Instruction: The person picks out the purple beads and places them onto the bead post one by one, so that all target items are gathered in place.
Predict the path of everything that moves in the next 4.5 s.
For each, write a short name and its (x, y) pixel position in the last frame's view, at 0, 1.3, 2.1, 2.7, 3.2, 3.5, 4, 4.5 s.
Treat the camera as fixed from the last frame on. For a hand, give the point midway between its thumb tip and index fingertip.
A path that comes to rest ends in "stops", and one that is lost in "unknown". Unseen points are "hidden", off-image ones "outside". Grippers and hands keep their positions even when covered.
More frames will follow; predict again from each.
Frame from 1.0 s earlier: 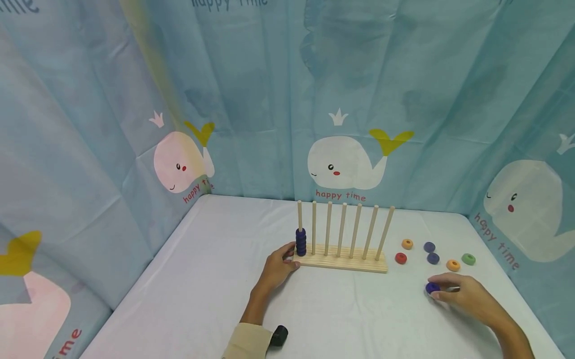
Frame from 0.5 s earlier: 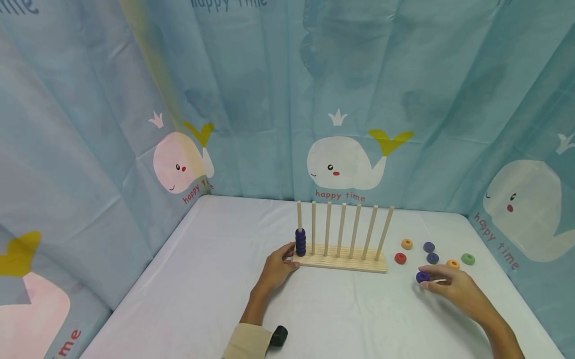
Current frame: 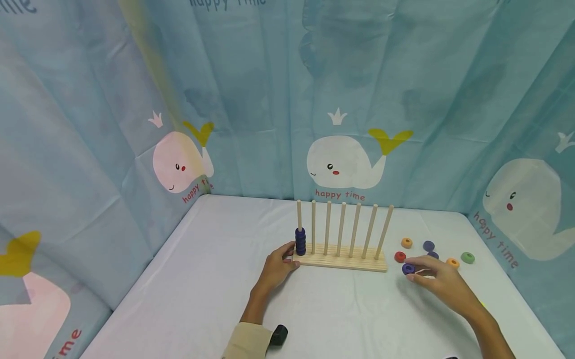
purple bead: (409, 269) (380, 235) (353, 217) (334, 208) (319, 203) (312, 201) (303, 203) (301, 200)
right hand: (403, 272) (374, 238) (349, 221) (329, 211) (313, 204) (305, 202) (297, 203) (293, 201)

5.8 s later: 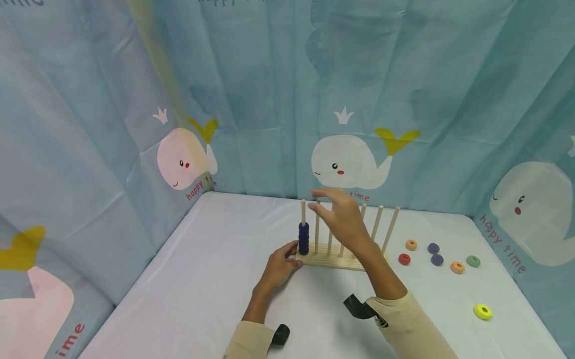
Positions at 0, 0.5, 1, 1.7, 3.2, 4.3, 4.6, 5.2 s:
right hand: (306, 199) (325, 202) (354, 208) (401, 213) (433, 228) (436, 250) (435, 253) (429, 258)

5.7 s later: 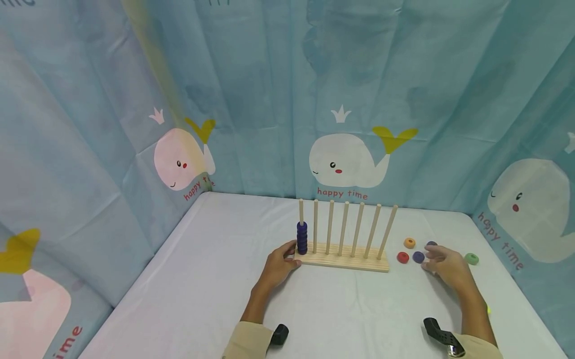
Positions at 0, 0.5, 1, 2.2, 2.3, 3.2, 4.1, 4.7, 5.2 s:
purple bead: (419, 257) (419, 256) (420, 249) (420, 217) (418, 215) (386, 194) (336, 197) (309, 198) (302, 200)
right hand: (423, 259) (415, 259) (416, 252) (419, 217) (416, 215) (382, 197) (330, 198) (303, 200) (296, 201)

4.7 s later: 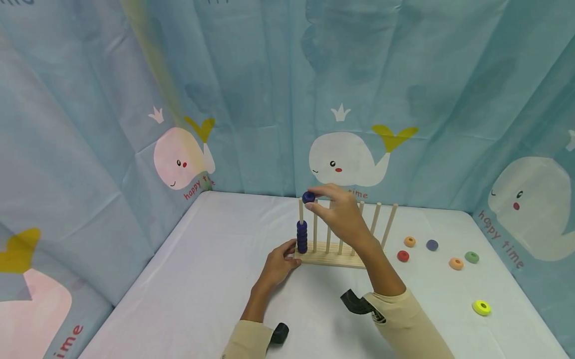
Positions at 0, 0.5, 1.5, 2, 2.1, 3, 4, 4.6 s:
purple bead: (308, 197) (302, 199) (301, 219) stops
right hand: (302, 199) (295, 201) (295, 198) (307, 196) (311, 195) (366, 201) (416, 207) (424, 213)

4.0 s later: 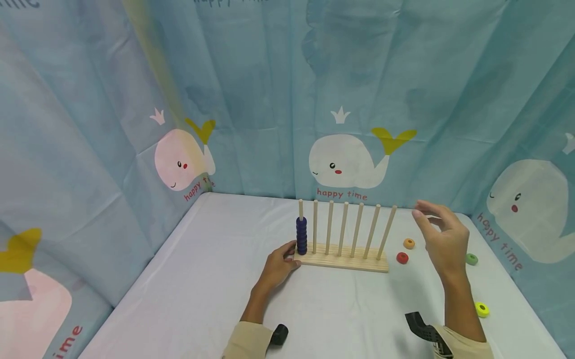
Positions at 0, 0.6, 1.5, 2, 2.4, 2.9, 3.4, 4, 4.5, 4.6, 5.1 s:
purple bead: (430, 246) (430, 246) (430, 246) (430, 246) (430, 246) (427, 249) (424, 251) (423, 250) (422, 243) (423, 241) (423, 229)
right hand: (415, 209) (423, 214) (429, 231) (427, 237) (427, 240) (421, 248) (421, 251) (420, 250) (421, 242) (421, 240) (423, 226)

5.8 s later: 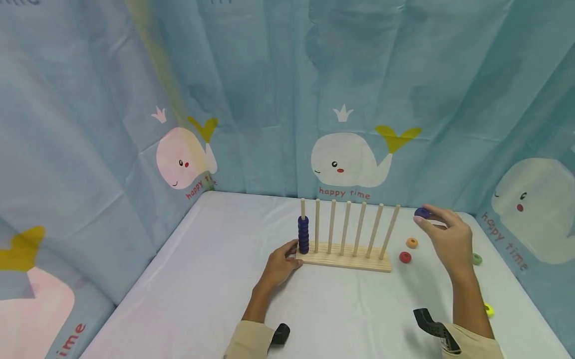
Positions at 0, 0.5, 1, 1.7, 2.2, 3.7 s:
purple bead: (422, 213) (408, 201) (382, 196) (343, 192) (322, 195) (303, 197)
right hand: (420, 212) (404, 201) (377, 197) (336, 194) (315, 196) (295, 199)

